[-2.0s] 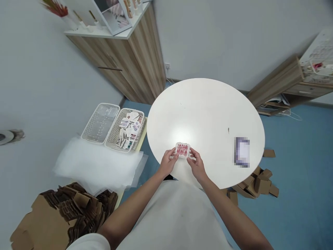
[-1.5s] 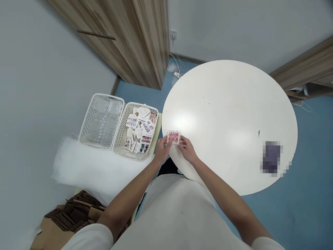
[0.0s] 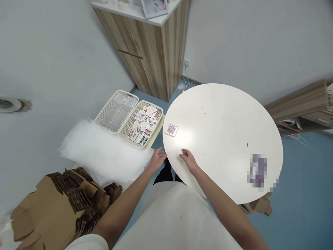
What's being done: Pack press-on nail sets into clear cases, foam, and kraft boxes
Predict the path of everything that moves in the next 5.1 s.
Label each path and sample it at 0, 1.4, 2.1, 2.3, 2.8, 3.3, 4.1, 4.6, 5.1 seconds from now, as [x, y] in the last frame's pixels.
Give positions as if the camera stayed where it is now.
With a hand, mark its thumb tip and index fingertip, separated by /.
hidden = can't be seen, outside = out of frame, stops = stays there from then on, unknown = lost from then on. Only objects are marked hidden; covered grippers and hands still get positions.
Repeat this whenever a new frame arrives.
white foam wrapping sheet: hidden hidden [107, 147] [106, 147] [109, 150] [114, 157] [113, 170] [150, 161] [200, 158]
left hand: [167, 154]/[162, 148] [124, 178]/[123, 172] [113, 151]/[115, 152] [111, 153]/[114, 153] [104, 162]/[109, 162] [108, 165]/[114, 166] [114, 203]/[115, 194] [144, 175]/[143, 169] [186, 163]/[181, 153]
right hand: [180, 154]/[182, 149] [127, 178]/[129, 170] [118, 162]/[114, 155] [119, 162]/[111, 157] [113, 156]/[117, 145] [115, 159]/[119, 146] [124, 155]/[112, 151] [167, 170]/[163, 163] [222, 180]/[218, 174]

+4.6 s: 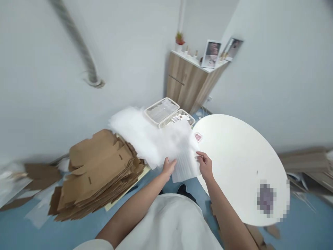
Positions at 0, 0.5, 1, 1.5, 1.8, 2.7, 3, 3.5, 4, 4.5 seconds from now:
clear case of pink press-on nails: [198, 137] [198, 137] [198, 137] [198, 137] [198, 137] [198, 137] [199, 138] [203, 142] [228, 173] [224, 185]
white foam wrapping sheet: [182, 151] [219, 166] [225, 171] [228, 170] stops
left hand: [176, 160]/[172, 157] [207, 166]/[203, 157] [214, 170]/[209, 161] [216, 169]/[214, 161] [215, 177]/[217, 171] [202, 152]/[202, 144] [195, 140]/[193, 134] [198, 145]/[199, 140] [222, 177]/[223, 170] [215, 190]/[219, 181]
right hand: [201, 158]/[197, 154] [239, 188]/[234, 185] [239, 196]/[234, 191] [232, 193]/[233, 185] [228, 192]/[229, 184] [216, 168]/[215, 162] [200, 147]/[203, 144] [203, 149]/[206, 145] [228, 185]/[229, 178] [226, 201]/[225, 189]

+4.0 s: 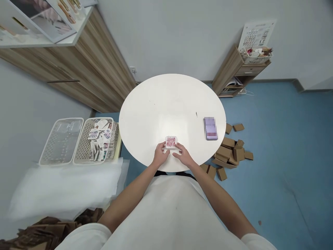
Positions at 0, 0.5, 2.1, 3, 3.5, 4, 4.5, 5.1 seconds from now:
clear case of pink press-on nails: [171, 142] [175, 153] [173, 155] [172, 157] hidden hidden hidden hidden
white foam wrapping sheet: [172, 135] [172, 135] [174, 141] [172, 142] [173, 139] [173, 138] [170, 141] [169, 147]
left hand: [168, 151]/[166, 142] [170, 165]/[170, 154] [169, 166]/[171, 159] [166, 158]/[171, 156] [168, 146]/[170, 145] [174, 158]/[175, 144] [173, 159]/[174, 150] [166, 161]/[167, 153]
right hand: [173, 154]/[174, 145] [182, 165]/[178, 155] unknown

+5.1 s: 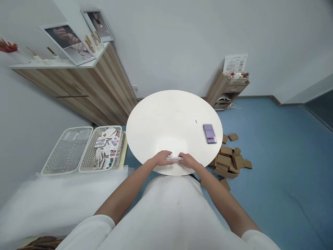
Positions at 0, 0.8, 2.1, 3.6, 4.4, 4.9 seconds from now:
clear case of pink press-on nails: hidden [173, 155] [177, 161] hidden hidden hidden
left hand: [173, 163]/[173, 156] [163, 155]/[162, 155] [173, 167]/[177, 159] [172, 169]/[175, 165] [174, 168]/[176, 153] [174, 163]/[172, 151]
right hand: [180, 162]/[178, 160] [182, 153]/[182, 153] [181, 160]/[180, 158] [177, 159]/[177, 155] [177, 166]/[173, 155] [175, 160]/[177, 160]

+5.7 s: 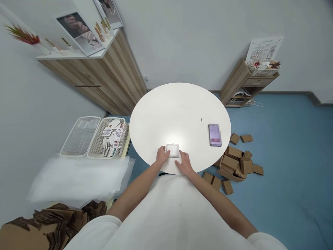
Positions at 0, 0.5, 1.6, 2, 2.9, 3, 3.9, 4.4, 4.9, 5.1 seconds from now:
white foam wrapping sheet: [172, 150] [172, 149] [139, 128] stops
left hand: [169, 151]/[166, 148] [168, 155]/[165, 151] [137, 135]/[135, 131] [134, 137]/[130, 134] [94, 202]/[94, 193] [69, 228]/[69, 217] outside outside outside outside
right hand: [177, 162]/[180, 151] [174, 161]/[174, 152] [140, 138]/[142, 131] [142, 142]/[143, 134] [117, 184]/[116, 183] [104, 195]/[103, 194] [39, 236]/[35, 238] outside [22, 248]/[40, 217] outside/[27, 236]

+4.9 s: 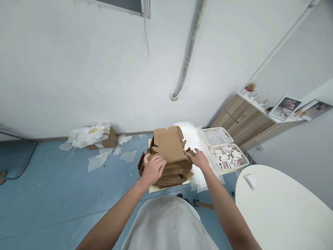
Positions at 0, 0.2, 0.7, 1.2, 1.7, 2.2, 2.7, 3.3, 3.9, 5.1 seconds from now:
flat kraft box blank: [169, 146] [170, 147] [173, 153] [201, 161] [265, 200] [306, 246] outside outside outside outside
left hand: [164, 164]/[168, 166] [163, 167]/[167, 168] [169, 175]/[172, 173] [173, 166]/[165, 153] [233, 182]/[230, 179] [269, 210]/[263, 208] [259, 216]/[260, 218] [268, 222]/[265, 217] outside [263, 247]/[282, 248]
right hand: [188, 153]/[193, 150] [187, 150]/[187, 150] [186, 155]/[184, 151] [217, 164]/[216, 158] [298, 225]/[280, 207] outside outside outside outside outside

